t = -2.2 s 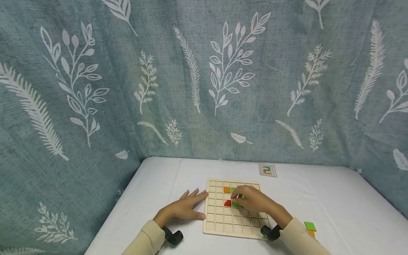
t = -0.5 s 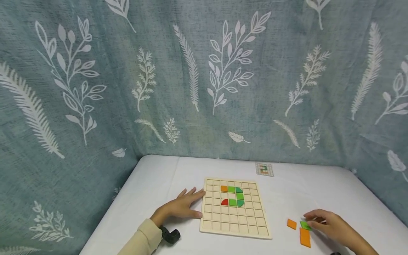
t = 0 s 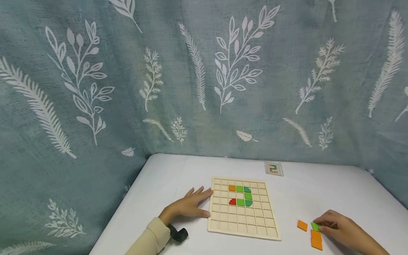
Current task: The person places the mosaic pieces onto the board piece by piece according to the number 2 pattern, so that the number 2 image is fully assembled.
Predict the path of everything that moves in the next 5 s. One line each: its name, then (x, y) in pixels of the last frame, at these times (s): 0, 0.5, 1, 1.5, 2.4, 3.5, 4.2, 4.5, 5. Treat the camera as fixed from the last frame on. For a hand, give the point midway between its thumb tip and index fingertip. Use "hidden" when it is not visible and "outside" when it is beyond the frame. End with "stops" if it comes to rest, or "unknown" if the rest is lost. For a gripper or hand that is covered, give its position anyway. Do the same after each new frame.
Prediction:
light green square tile: (316, 227) (317, 226) (317, 225) (310, 214) (244, 202) (233, 208) stops
right hand: (315, 221) (317, 223) (317, 222) (310, 211) (247, 201) (236, 206) stops

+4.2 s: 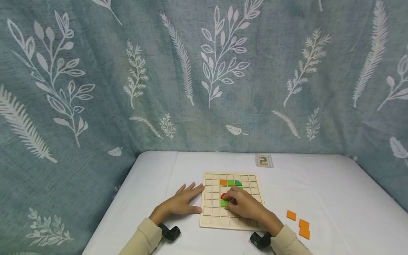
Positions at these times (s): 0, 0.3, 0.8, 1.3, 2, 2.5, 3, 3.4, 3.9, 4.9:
orange square tile: (291, 215) (291, 215) (291, 215) (291, 215) (291, 215) (291, 215) (291, 215) (291, 215) (290, 213) (270, 207)
right hand: (228, 202) (228, 202) (229, 200) (251, 194) (284, 200) (295, 206) (290, 214) (290, 214) (289, 212) (271, 206)

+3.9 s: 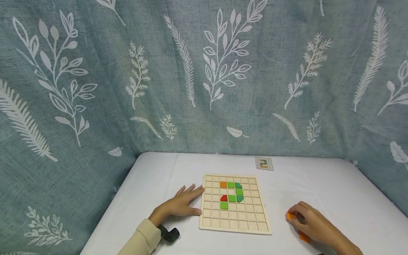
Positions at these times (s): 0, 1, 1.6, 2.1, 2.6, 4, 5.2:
orange square tile: (290, 216) (271, 209) (249, 204) (236, 204) (228, 206) (225, 212) (225, 214)
right hand: (289, 215) (271, 208) (250, 203) (237, 203) (231, 204) (227, 212) (228, 209)

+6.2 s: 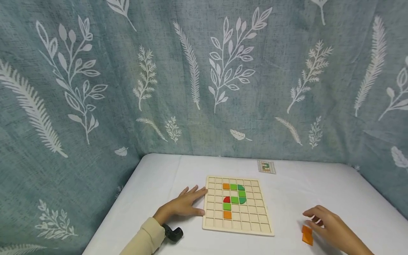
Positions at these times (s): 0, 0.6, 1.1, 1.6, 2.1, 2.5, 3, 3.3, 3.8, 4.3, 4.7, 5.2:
orange square tile: (307, 230) (307, 230) (306, 230) (307, 228) (300, 220) (294, 213) (275, 207) (264, 206) (247, 208) (238, 210) (238, 213) (237, 214)
right hand: (304, 216) (305, 226) (305, 227) (305, 226) (299, 220) (292, 212) (275, 206) (264, 205) (248, 207) (239, 209) (238, 211) (238, 212)

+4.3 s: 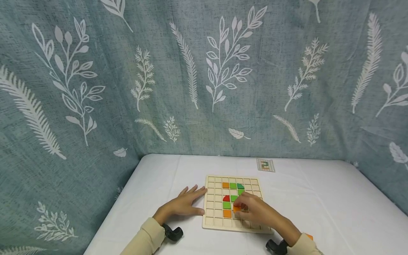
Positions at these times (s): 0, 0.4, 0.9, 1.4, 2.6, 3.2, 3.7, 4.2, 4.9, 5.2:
right hand: (238, 208) (237, 209) (237, 211) (236, 212) (276, 204) (306, 222) (309, 231) stops

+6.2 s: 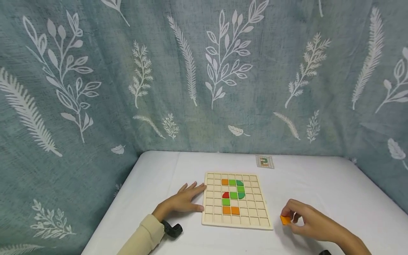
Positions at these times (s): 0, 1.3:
orange square tile: (286, 220) (245, 210)
right hand: (286, 218) (247, 209)

